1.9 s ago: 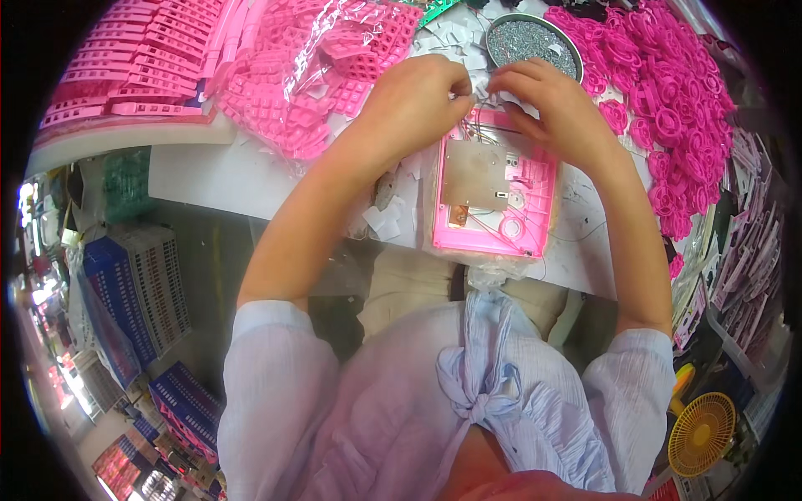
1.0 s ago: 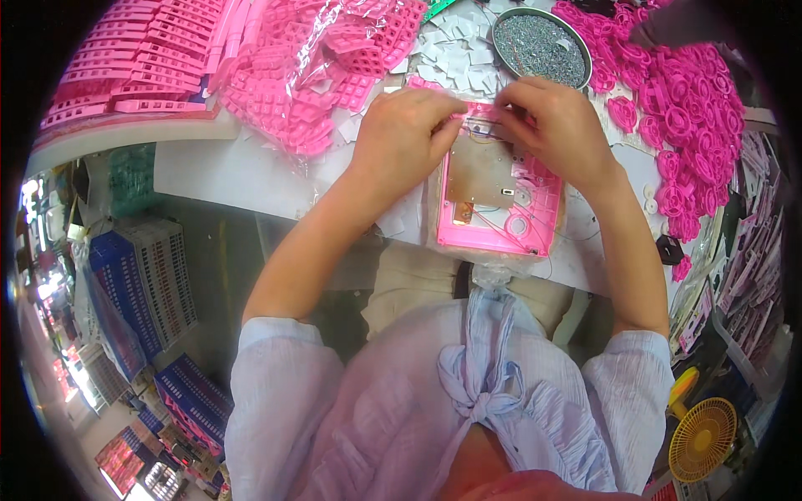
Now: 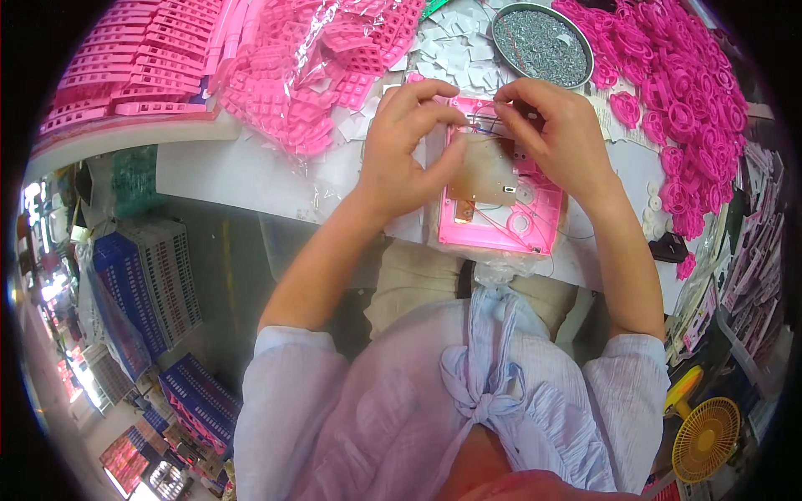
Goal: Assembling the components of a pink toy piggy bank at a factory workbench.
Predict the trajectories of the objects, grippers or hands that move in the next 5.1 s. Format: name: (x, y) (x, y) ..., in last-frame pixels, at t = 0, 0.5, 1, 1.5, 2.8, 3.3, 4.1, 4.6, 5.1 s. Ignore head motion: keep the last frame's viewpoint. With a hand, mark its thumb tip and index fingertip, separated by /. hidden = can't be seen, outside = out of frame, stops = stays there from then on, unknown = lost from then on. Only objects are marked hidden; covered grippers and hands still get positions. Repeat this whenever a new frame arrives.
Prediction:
thin electrical wires: (480, 121) (481, 122) (476, 122) (476, 123) hidden (521, 147) (523, 154) (520, 151) (518, 148)
left hand: (456, 139)/(461, 108) (458, 134)/(480, 82) (468, 91)/(461, 82) (465, 131)/(458, 126) (513, 157)/(513, 150) (507, 132)/(499, 125) (505, 129)/(502, 126) (509, 131)/(502, 126) (482, 99)/(471, 92)
right hand: (504, 108)/(506, 102) (510, 124)/(507, 114) (504, 151)/(496, 140) (504, 151)/(494, 136) (541, 185)/(542, 169) (532, 153)/(537, 143) (542, 177)/(529, 163) (528, 175)/(519, 145) (542, 174)/(532, 158)

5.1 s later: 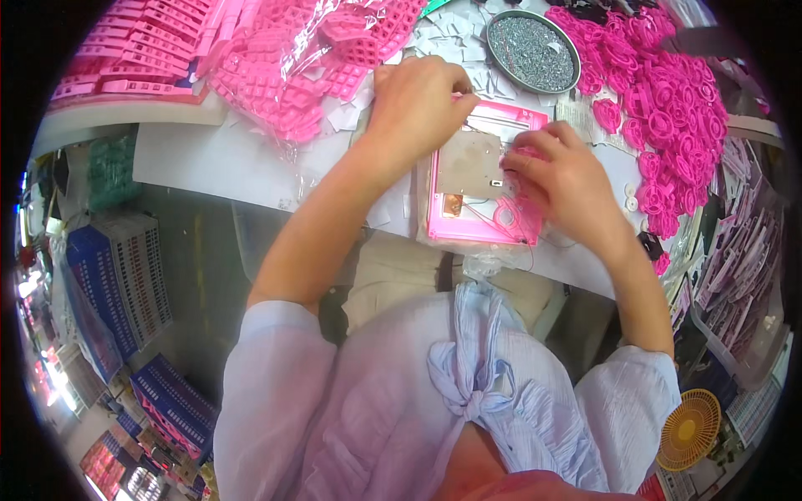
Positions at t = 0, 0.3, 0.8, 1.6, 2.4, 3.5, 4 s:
black and grey plastic latch module: hidden hidden hidden hidden outside (495, 158) (493, 166)
thin electrical wires: (505, 147) (493, 126) (505, 143) (497, 157) (469, 147) (472, 136) hidden
left hand: (473, 98)/(462, 90) (492, 123)/(493, 114) (494, 143)/(492, 136) (487, 163)/(495, 151) (461, 153)/(457, 139) (457, 140)/(454, 131) (467, 155)/(472, 146)
right hand: (527, 172)/(518, 156) (502, 122)/(497, 117) (514, 163)/(515, 126) (512, 186)/(515, 152) (633, 18)/outside (514, 181)/(511, 144) (510, 190)/(501, 150)

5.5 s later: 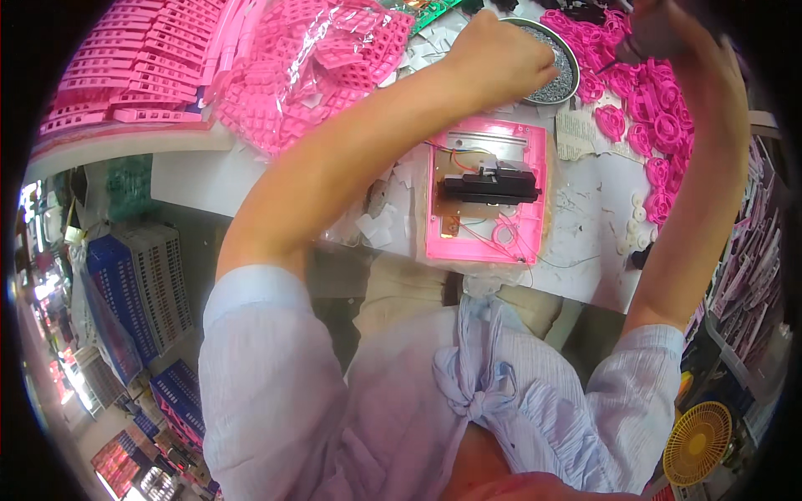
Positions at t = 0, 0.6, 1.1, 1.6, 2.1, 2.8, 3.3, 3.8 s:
black and grey plastic latch module: (490, 188) (490, 188) (481, 185) (483, 187) (488, 189) (497, 138) (488, 136) (488, 136)
grey electric screwdriver: (670, 31) (706, 277) (662, 214) (635, 210) (616, 181) (719, 129) hidden (699, 69)
left hand: (541, 80)/(533, 75) (497, 215)/(500, 204) (476, 210)/(472, 169) (477, 211)/(472, 176) (473, 209)/(469, 180) (476, 190)/(469, 135) (483, 151)/(477, 123) (529, 64)/(527, 64)

